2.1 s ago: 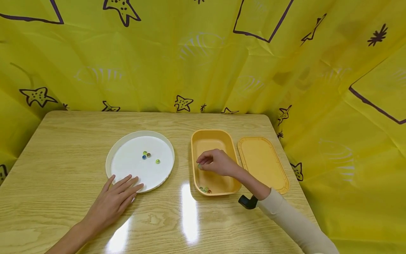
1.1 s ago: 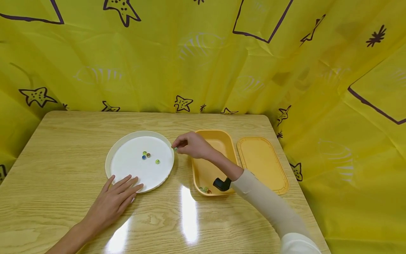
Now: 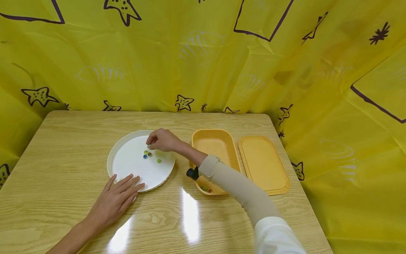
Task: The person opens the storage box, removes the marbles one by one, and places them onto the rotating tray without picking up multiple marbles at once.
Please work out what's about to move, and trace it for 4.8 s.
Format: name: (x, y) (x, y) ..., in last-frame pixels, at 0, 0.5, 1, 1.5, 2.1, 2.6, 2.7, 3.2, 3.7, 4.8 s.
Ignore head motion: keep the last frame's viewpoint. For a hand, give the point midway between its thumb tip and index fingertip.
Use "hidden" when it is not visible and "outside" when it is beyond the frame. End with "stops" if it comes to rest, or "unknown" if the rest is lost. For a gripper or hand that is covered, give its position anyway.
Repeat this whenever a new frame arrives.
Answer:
right hand: (151, 147) (149, 148) (149, 151) (149, 151) (150, 148) (160, 144) (165, 143) (191, 145) (204, 161) (210, 190)

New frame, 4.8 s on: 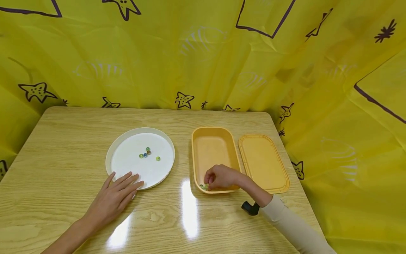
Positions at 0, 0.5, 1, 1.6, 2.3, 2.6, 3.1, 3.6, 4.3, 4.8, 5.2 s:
yellow-green glass marble: (206, 186) (206, 187) (206, 184) (205, 168) (198, 152) (191, 148) (178, 144) (162, 141) (146, 142) (142, 145) (142, 147)
right hand: (210, 189) (210, 189) (210, 185) (208, 169) (201, 154) (194, 150) (180, 145) (164, 142) (148, 143) (144, 146) (145, 147)

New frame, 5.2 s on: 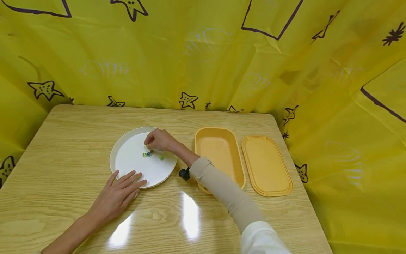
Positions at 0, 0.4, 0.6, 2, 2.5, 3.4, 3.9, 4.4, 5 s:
right hand: (149, 147) (149, 148) (149, 148) (152, 142) (168, 138) (203, 157) (208, 171) (206, 180) (205, 185)

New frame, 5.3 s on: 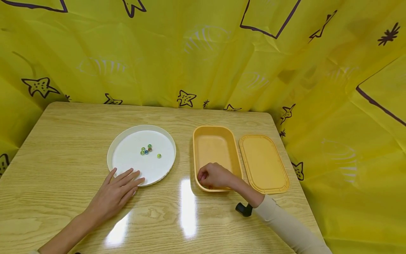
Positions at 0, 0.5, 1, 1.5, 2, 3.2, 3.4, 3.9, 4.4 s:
clear green glass marble: (200, 180) (202, 175) (200, 161) (191, 151) (179, 144) (149, 140) (147, 141) (145, 142) (145, 144)
right hand: (203, 183) (204, 177) (203, 162) (194, 152) (181, 145) (151, 142) (149, 142) stops

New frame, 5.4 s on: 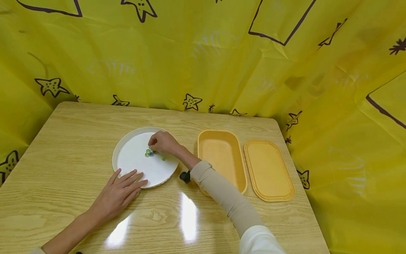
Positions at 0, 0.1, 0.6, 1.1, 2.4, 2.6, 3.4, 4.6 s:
right hand: (152, 147) (152, 148) (152, 148) (157, 145) (206, 159) (211, 165) (213, 191) (215, 194)

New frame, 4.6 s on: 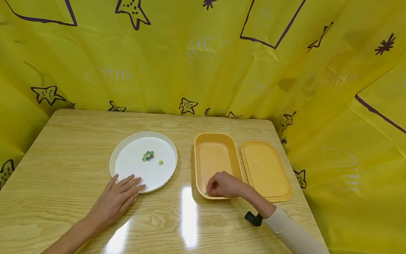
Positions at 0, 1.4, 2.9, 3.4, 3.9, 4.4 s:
red glass marble: (209, 192) (187, 156) (149, 149) (146, 152) (146, 154) hidden
right hand: (213, 196) (189, 157) (150, 149) (148, 153) stops

